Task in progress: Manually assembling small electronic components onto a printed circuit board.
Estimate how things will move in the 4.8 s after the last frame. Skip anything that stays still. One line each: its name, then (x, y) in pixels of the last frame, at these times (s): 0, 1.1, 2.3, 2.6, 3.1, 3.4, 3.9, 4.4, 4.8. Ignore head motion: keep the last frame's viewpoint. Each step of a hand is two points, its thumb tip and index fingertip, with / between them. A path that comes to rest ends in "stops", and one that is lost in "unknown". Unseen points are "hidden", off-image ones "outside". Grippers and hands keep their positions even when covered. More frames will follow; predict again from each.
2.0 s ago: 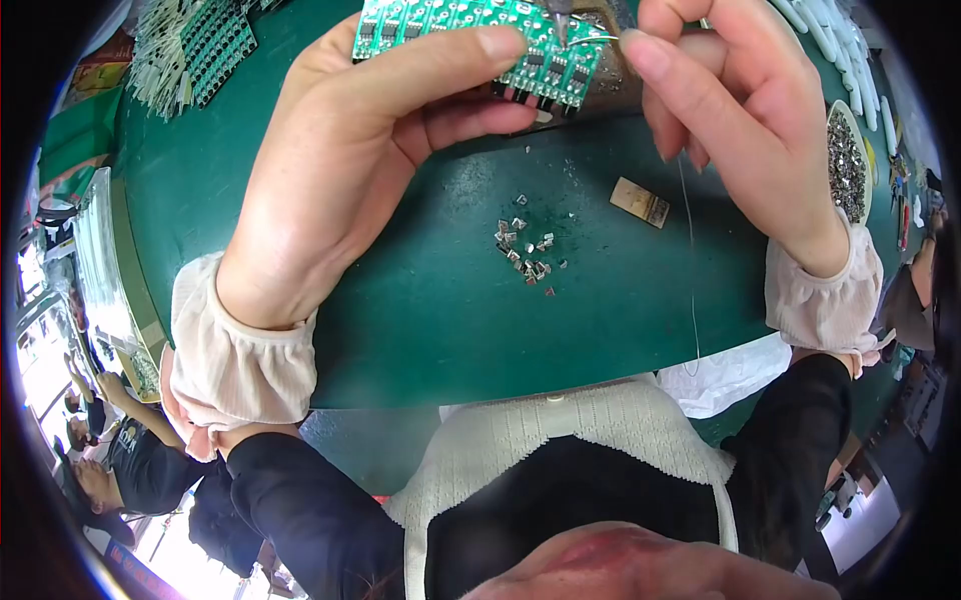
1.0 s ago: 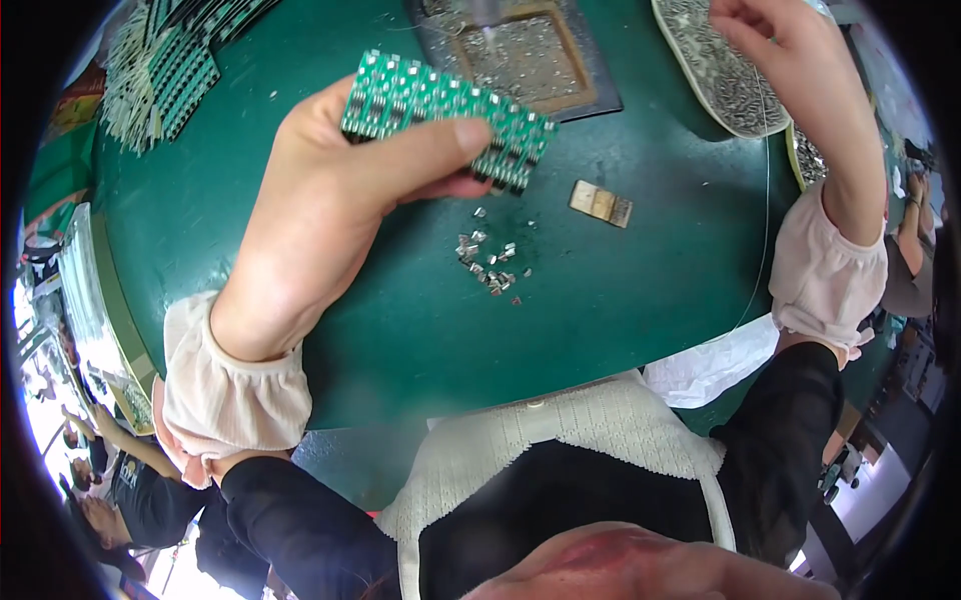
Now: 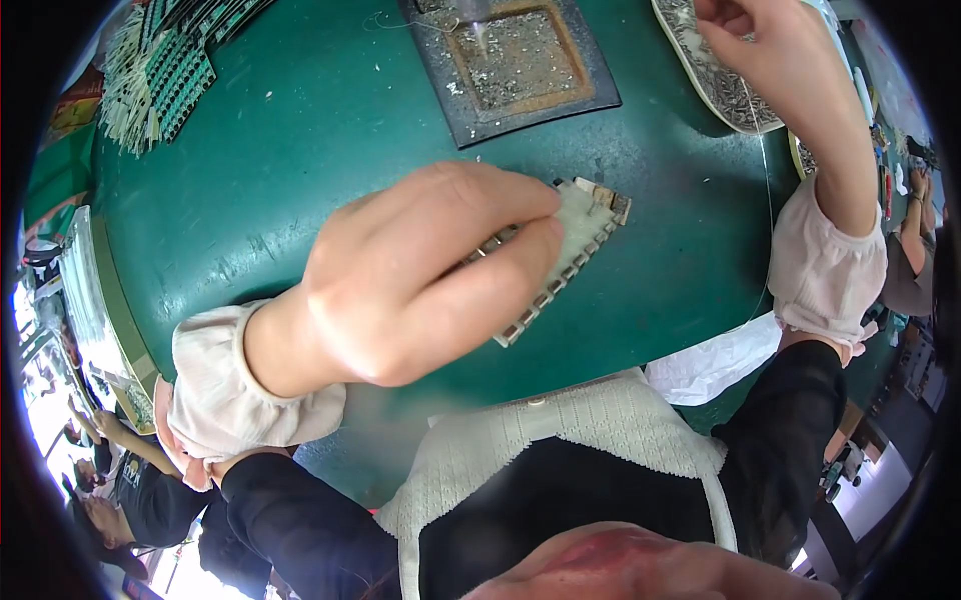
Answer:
green printed circuit board strip: (571, 240) (547, 271) (590, 318) (596, 324) (600, 318) (601, 313) (590, 267) (553, 246) (551, 246)
thin silver solder wire: (764, 162) (664, 243) (679, 230) (682, 267) (667, 271) (663, 266) (659, 244) (664, 239) (660, 233)
tiny metal spring: hidden hidden (466, 147) (476, 153) (488, 164) (488, 164) (538, 142) (567, 196) (570, 201)
left hand: (507, 267)/(540, 219) (498, 292)/(534, 229) (527, 366)/(528, 341) (535, 375)/(540, 347) (540, 376)/(542, 345) (541, 372)/(542, 341) (528, 296)/(534, 290) (490, 274)/(520, 220) (493, 281)/(527, 219)
right hand: (724, 29)/(726, 26) (584, 240)/(605, 195) (599, 130)/(573, 107) (552, 187)/(491, 149) (541, 164)/(509, 149) (555, 153)/(541, 128) (565, 143)/(553, 130) (585, 219)/(580, 189) (588, 216)/(584, 187)

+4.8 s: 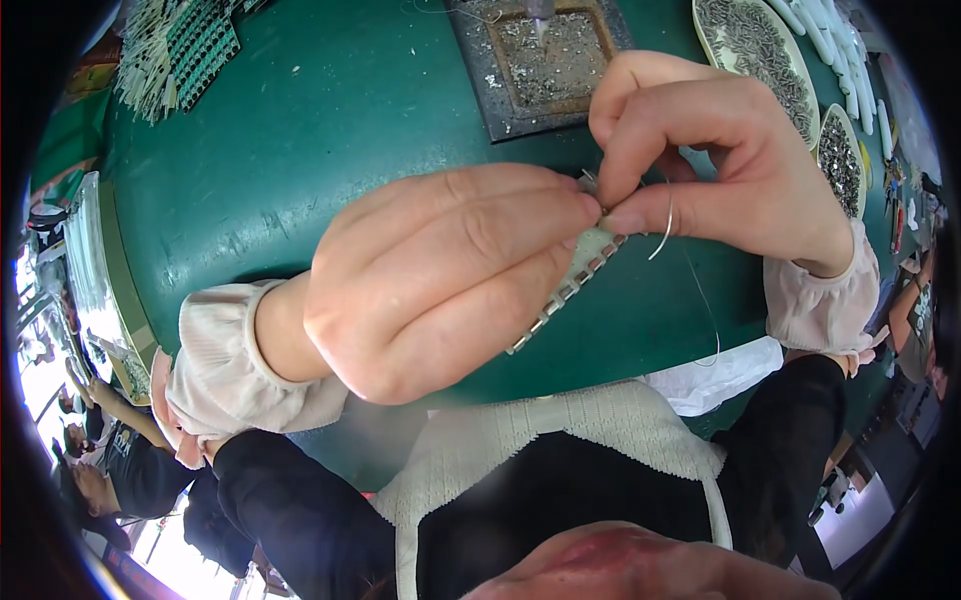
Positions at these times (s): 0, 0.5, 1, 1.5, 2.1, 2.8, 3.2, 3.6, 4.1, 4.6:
green printed circuit board strip: (583, 258) (505, 87) (500, 45) (518, 61) (524, 76) (513, 121) (572, 209) (595, 246) (586, 241) (562, 205)
thin silver solder wire: (686, 255) (721, 230) (672, 204) (670, 205) (748, 189) (795, 181) (705, 230) (689, 251) (682, 245) (689, 204)
left hand: (520, 286)/(563, 230) (499, 106)/(504, 90) (417, 54)/(459, 34) (408, 46)/(457, 27) (434, 61)/(473, 43) (497, 131)/(496, 117) (540, 232)/(569, 183) (512, 273)/(568, 217) (524, 261)/(554, 208) (511, 214)/(538, 196)
right hand: (618, 231)/(619, 202) (626, 111)/(647, 100) (629, 65)/(653, 60) (621, 64)/(643, 60) (713, 64)/(728, 59) (763, 98)/(764, 83) (635, 176)/(634, 141) (610, 221)/(615, 198) (610, 216)/(623, 186) (615, 93)/(637, 76)

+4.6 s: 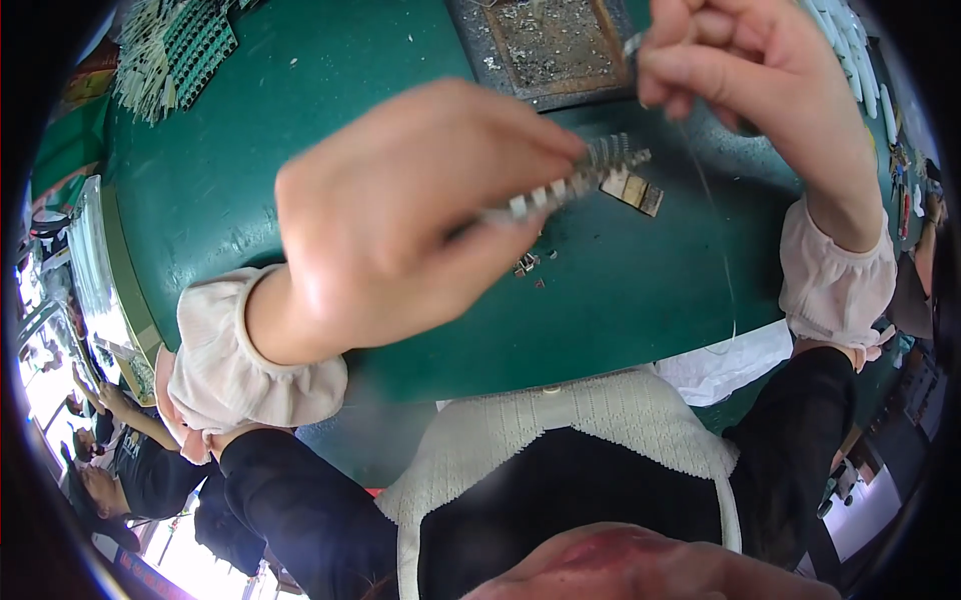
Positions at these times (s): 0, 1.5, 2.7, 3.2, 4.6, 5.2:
green printed circuit board strip: (571, 183) (506, 53) (547, 119) (564, 150) (626, 237) (613, 223)
thin silver solder wire: (703, 180) (717, 182) (812, 167) (809, 172) (797, 162) (707, 214)
left hand: (518, 194)/(546, 173) (469, 30)/(495, 32) (508, 99)/(522, 91) (529, 143)/(534, 112) (531, 262)/(595, 229) (533, 249)/(571, 219)
right hand: (621, 67)/(642, 49) (645, 21)/(662, 29) (770, 28)/(772, 32) (787, 32)/(788, 34) (756, 30)/(750, 19) (653, 153)/(649, 128)

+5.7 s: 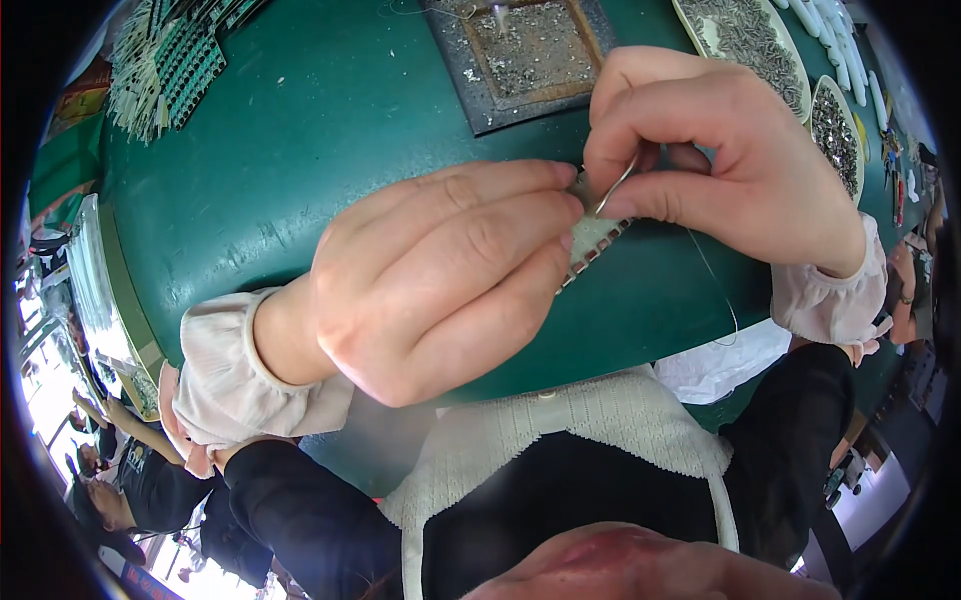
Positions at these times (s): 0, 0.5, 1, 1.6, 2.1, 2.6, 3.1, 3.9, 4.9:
green printed circuit board strip: (589, 237) (580, 252) (532, 119) (504, 58) (502, 52) (526, 117) (562, 202) (602, 201) (579, 219)
thin silver solder wire: (697, 246) (691, 247) (751, 219) (715, 228) (709, 226) (769, 155) (778, 160) (688, 215) (672, 233)
left hand: (508, 268)/(553, 228) (513, 266)/(548, 236) (480, 139)/(481, 129) (384, 48)/(419, 45) (377, 41)/(419, 30) (455, 100)/(463, 98) (515, 214)/(510, 197) (504, 233)/(550, 197) (482, 226)/(536, 202)
right hand: (624, 211)/(617, 191) (610, 235)/(618, 196) (644, 95)/(665, 77) (627, 47)/(662, 49) (623, 51)/(658, 53) outside (728, 17)/(732, 14) (629, 160)/(611, 123) (607, 204)/(576, 169)

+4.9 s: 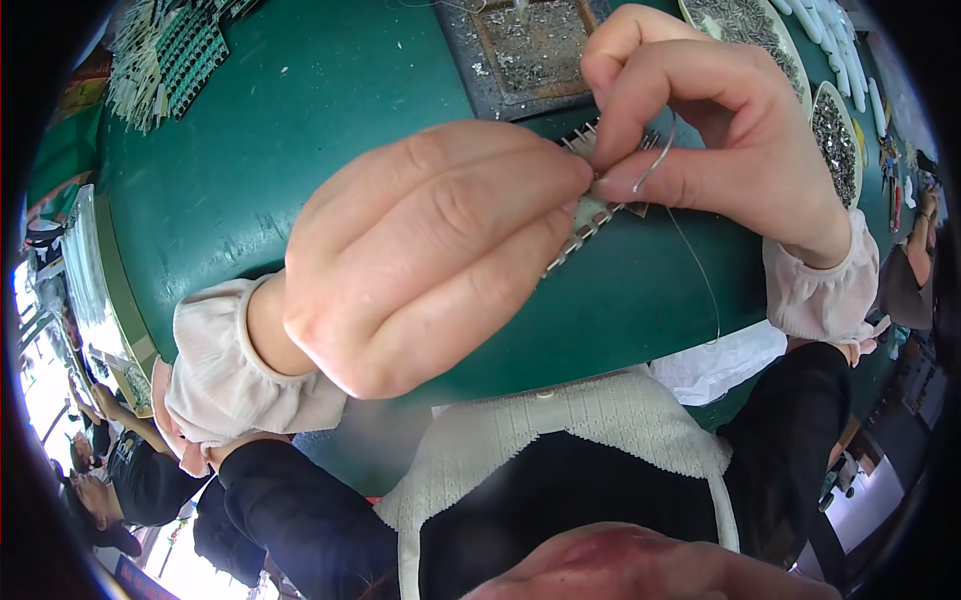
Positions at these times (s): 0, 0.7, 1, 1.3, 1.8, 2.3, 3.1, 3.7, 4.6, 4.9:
green printed circuit board strip: (589, 213) (551, 69) (551, 58) (545, 51) (544, 105) (571, 215) (605, 200) (607, 221) (604, 212) (618, 184)
thin silver solder wire: (679, 228) (739, 240) (724, 235) (721, 232) (782, 173) (784, 179) (693, 208) (709, 239) (718, 252) (772, 162)
left hand: (490, 219)/(549, 194) (433, 46)/(470, 37) (475, 28)/(496, 37) (454, 26)/(476, 37) (471, 95)/(488, 95) (522, 233)/(529, 219) (521, 202)/(558, 193) (529, 212)/(562, 199) (531, 216)/(566, 205) (530, 213)/(564, 207)
right hand: (616, 199)/(587, 163) (652, 55)/(666, 46) (655, 32)/(673, 20) (645, 44)/(659, 35) (727, 5)/(735, 2) (734, 19)/(739, 20) (640, 145)/(640, 122) (635, 198)/(631, 177) (639, 186)/(630, 153) (641, 162)/(640, 133)

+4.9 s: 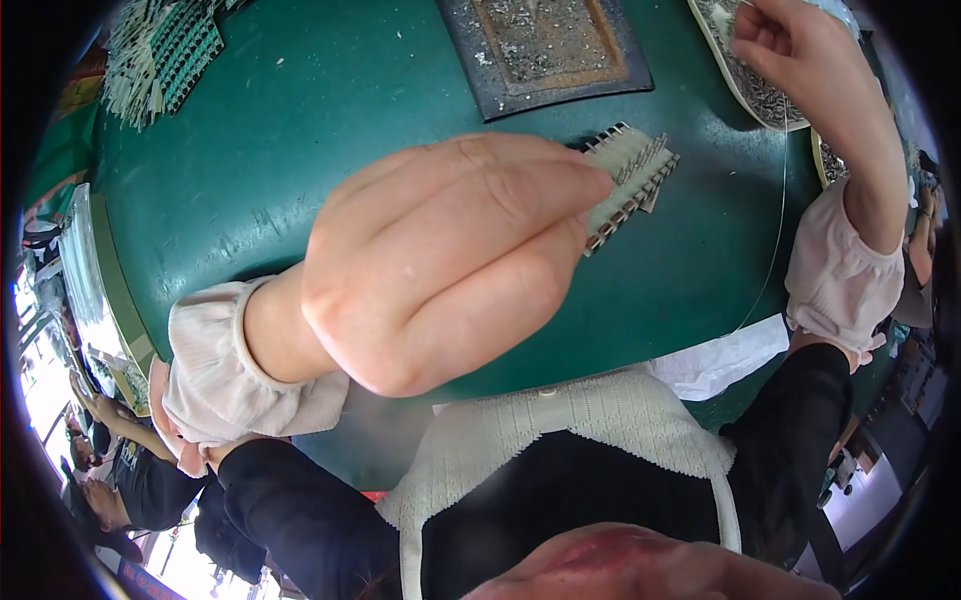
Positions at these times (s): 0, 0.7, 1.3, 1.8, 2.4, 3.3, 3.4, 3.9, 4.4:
green printed circuit board strip: (625, 177) (562, 59) (546, 39) (565, 71) (584, 168) (628, 190) (633, 195) (612, 218) (598, 245)
thin silver solder wire: (785, 157) (736, 248) (725, 242) (768, 169) (788, 160) (747, 151) (720, 189) (719, 243) (730, 258)
left hand: (532, 207)/(568, 201) (438, 31)/(457, 40) (437, 14)/(442, 21) (439, 37)/(453, 37) (511, 179)/(506, 163) (524, 216)/(574, 194) (522, 234)/(575, 210) (514, 227)/(566, 198) (515, 282)/(573, 234)
right hand: (648, 155)/(648, 124) (650, 48)/(656, 52) (655, 27)/(676, 26) outside/(747, 2) (727, 21)/(737, 21) (705, 29)/(698, 18) (694, 88)/(692, 66) (624, 203)/(620, 183) (628, 224)/(644, 191)

